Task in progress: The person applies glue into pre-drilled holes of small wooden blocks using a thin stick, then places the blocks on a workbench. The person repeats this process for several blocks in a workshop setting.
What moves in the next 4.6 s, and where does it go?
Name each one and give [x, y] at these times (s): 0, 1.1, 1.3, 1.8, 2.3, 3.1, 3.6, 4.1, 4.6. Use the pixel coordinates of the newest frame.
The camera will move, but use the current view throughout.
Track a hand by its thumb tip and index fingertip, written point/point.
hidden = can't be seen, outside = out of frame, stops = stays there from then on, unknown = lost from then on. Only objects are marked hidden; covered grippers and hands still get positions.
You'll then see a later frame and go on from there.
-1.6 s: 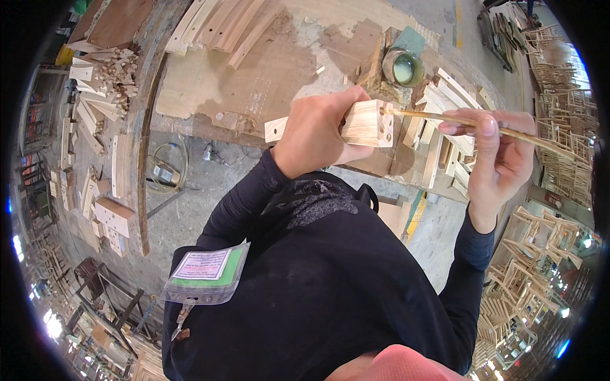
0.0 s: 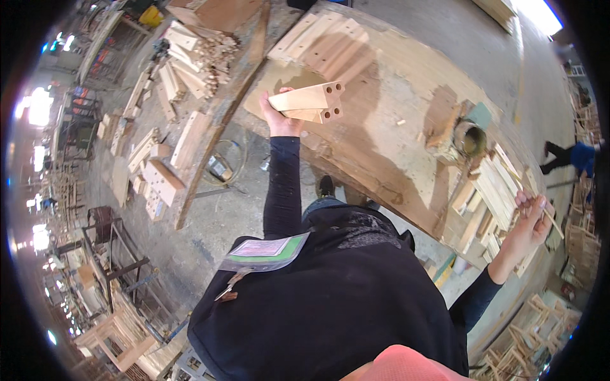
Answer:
thin wooden glue stick: [541, 207] [519, 257] [521, 250] [515, 223] [499, 197] [496, 191] [500, 194] [490, 228] [486, 215]
pair of drilled wooden blocks: [305, 103] [354, 66] [348, 71] stops
pair of drilled wooden blocks: hidden hidden hidden [488, 197] [488, 197] [488, 197] [490, 194] [486, 195] [404, 164]
left hand: [262, 90]/[280, 91] [371, 62]/[359, 38] [369, 77]/[361, 51] [350, 135]/[351, 135] [380, 161]/[386, 159] [384, 165]/[387, 165] [370, 165]/[372, 166] [456, 212]/[472, 185] [422, 181]/[421, 159]
right hand: [541, 200]/[537, 195] [519, 245]/[515, 238] [522, 244]/[520, 235] [512, 234]/[518, 227] [477, 199]/[495, 187] [484, 198]/[494, 187] [489, 196]/[498, 189] [473, 216]/[505, 201] [474, 205]/[489, 187]

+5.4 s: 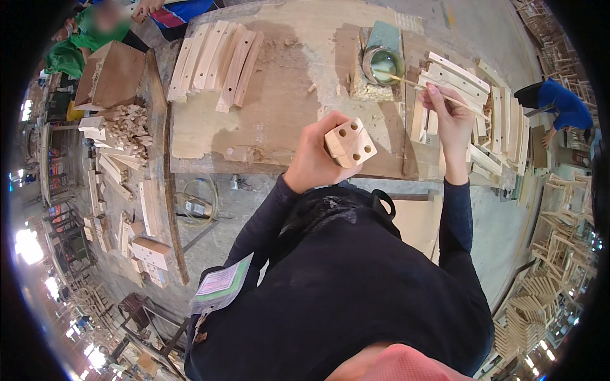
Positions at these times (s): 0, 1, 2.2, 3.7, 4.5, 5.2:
thin wooden glue stick: [429, 90] [429, 84] [452, 135] [450, 141] [444, 148] [442, 116]
pair of drilled wooden blocks: [348, 144] [325, 131] [321, 145] [323, 146] stops
left hand: [362, 159]/[354, 130] [337, 143]/[329, 115] [345, 152]/[340, 124] [352, 154]/[344, 122] [351, 155]/[342, 123] [357, 154]/[348, 119]
right hand: [432, 90]/[428, 86] [428, 79]/[423, 76] [439, 135]/[448, 125] [441, 138]/[450, 128] [430, 148]/[441, 136] [438, 110]/[439, 103]

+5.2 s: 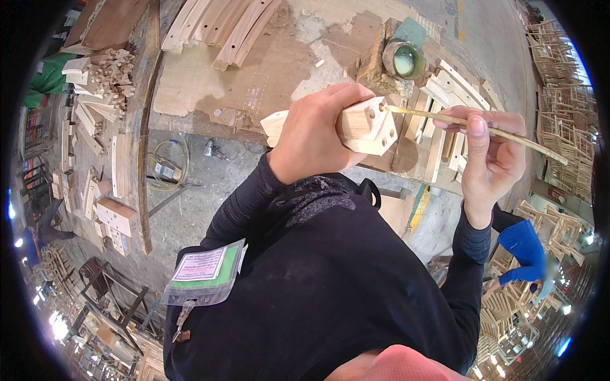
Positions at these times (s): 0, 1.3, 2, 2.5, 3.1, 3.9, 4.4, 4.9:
thin wooden glue stick: [477, 125] [472, 134] [477, 128] [481, 135] [475, 130] [481, 136] [485, 136] [515, 119]
pair of drilled wooden blocks: [338, 127] [337, 129] [337, 132] [339, 131] [339, 130] [339, 129] [341, 124] [358, 109]
left hand: [370, 139]/[372, 101] [369, 143]/[373, 105] [369, 147]/[376, 108] [371, 147]/[377, 105] [370, 146]/[376, 106] [371, 143]/[377, 103] [372, 139]/[382, 102] [366, 131]/[373, 87]
right hand: [477, 119]/[475, 113] [459, 123]/[466, 119] [459, 121]/[482, 115] [470, 120]/[487, 120] [456, 126]/[477, 120] [462, 128]/[490, 123] [468, 123]/[490, 120] [534, 134]/[519, 114]

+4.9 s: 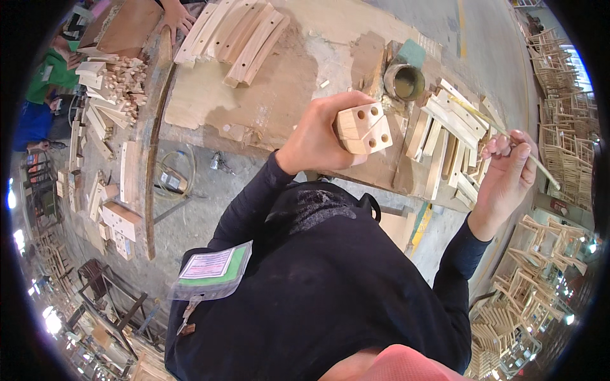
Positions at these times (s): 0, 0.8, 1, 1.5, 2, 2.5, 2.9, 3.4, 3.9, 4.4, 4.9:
thin wooden glue stick: [505, 135] [477, 159] [448, 158] [423, 140] [447, 122] [437, 105] [434, 109] [434, 101] [454, 99] [472, 154] [468, 146]
pair of drilled wooden blocks: [358, 130] [366, 115] [356, 106] [390, 119] [351, 126] [349, 128] [344, 125] [341, 128] [337, 130] stops
left hand: [366, 151]/[373, 110] [356, 71]/[360, 60] [308, 63]/[321, 69] [362, 141]/[362, 116] [369, 144]/[364, 99] [365, 142]/[359, 109] [356, 137]/[353, 106] [354, 143]/[354, 109] [353, 144]/[355, 107] [359, 148]/[365, 105] [361, 145]/[365, 104]
right hand: [524, 147]/[510, 130] [472, 160]/[462, 143] [421, 152]/[440, 121] [378, 123]/[405, 100] [445, 124]/[435, 100] [428, 99]/[426, 97] [422, 103]/[420, 100] [440, 103]/[436, 99] [464, 104]/[455, 99] [462, 152]/[473, 144] [450, 144]/[462, 135]

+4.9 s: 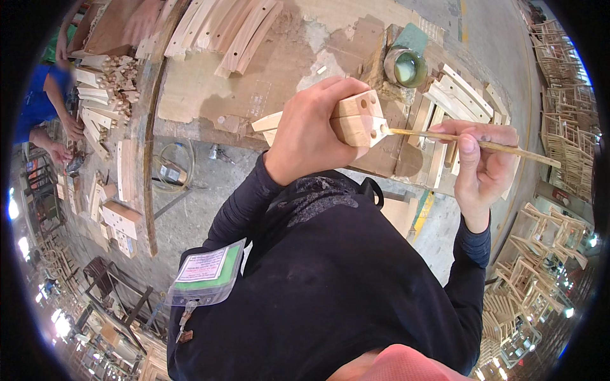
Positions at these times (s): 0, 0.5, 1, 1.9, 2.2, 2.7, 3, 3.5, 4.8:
thin wooden glue stick: [477, 143] [477, 134] [475, 140] [483, 146] [482, 130] [476, 124] [482, 124] [486, 134] [478, 146]
pair of drilled wooden blocks: [334, 121] [333, 119] [334, 120] [333, 128] [336, 133] [333, 133] [332, 130] [332, 132] [330, 139]
left hand: [360, 137]/[365, 93] [364, 135]/[366, 92] [365, 138]/[367, 89] [372, 141]/[375, 101] [377, 147]/[380, 107] [377, 152]/[380, 109] [374, 148]/[379, 107] [375, 147]/[379, 109] [377, 155]/[380, 115]
right hand: [458, 140]/[470, 130] [467, 131]/[480, 122] [469, 132]/[472, 125] [487, 137]/[488, 131] [490, 124]/[489, 117] [473, 115]/[472, 111] [481, 116]/[480, 111] [496, 125]/[495, 122] [468, 133]/[487, 130]

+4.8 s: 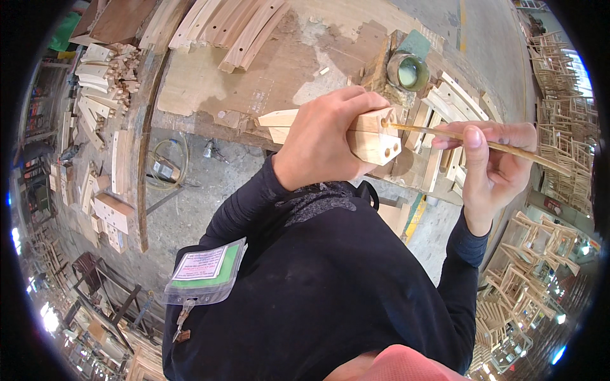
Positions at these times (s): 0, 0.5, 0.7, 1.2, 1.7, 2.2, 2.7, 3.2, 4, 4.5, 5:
thin wooden glue stick: [481, 142] [482, 140] [480, 134] [516, 137] [497, 145] [498, 176] [494, 186] [459, 116] [445, 157] [457, 131] [443, 102]
pair of drilled wooden blocks: [340, 131] [341, 133] [340, 133] [285, 75] [265, 53] [244, 9] [245, 16] stops
pair of drilled wooden blocks: [454, 112] [454, 112] [454, 112] [454, 112] [454, 112] [454, 112] [454, 112] [451, 115] [420, 141] [370, 109] [342, 111]
left hand: [382, 151]/[387, 113] [380, 154]/[387, 113] [379, 151]/[385, 110] [227, 57]/[241, 54] [216, 67]/[232, 56] [216, 26]/[225, 17] [265, 77]/[270, 78] [314, 116]/[313, 105] [434, 165]/[433, 128] [373, 125]/[378, 94] [352, 127]/[352, 96]
right hand: [472, 129]/[489, 127] [473, 125]/[486, 126] [472, 127]/[488, 123] [521, 138]/[520, 132] [505, 147]/[502, 141] [505, 183]/[503, 178] [506, 182]/[503, 172] [451, 120]/[455, 105] [409, 160]/[429, 140] [468, 127]/[448, 108] [430, 94]/[431, 94]

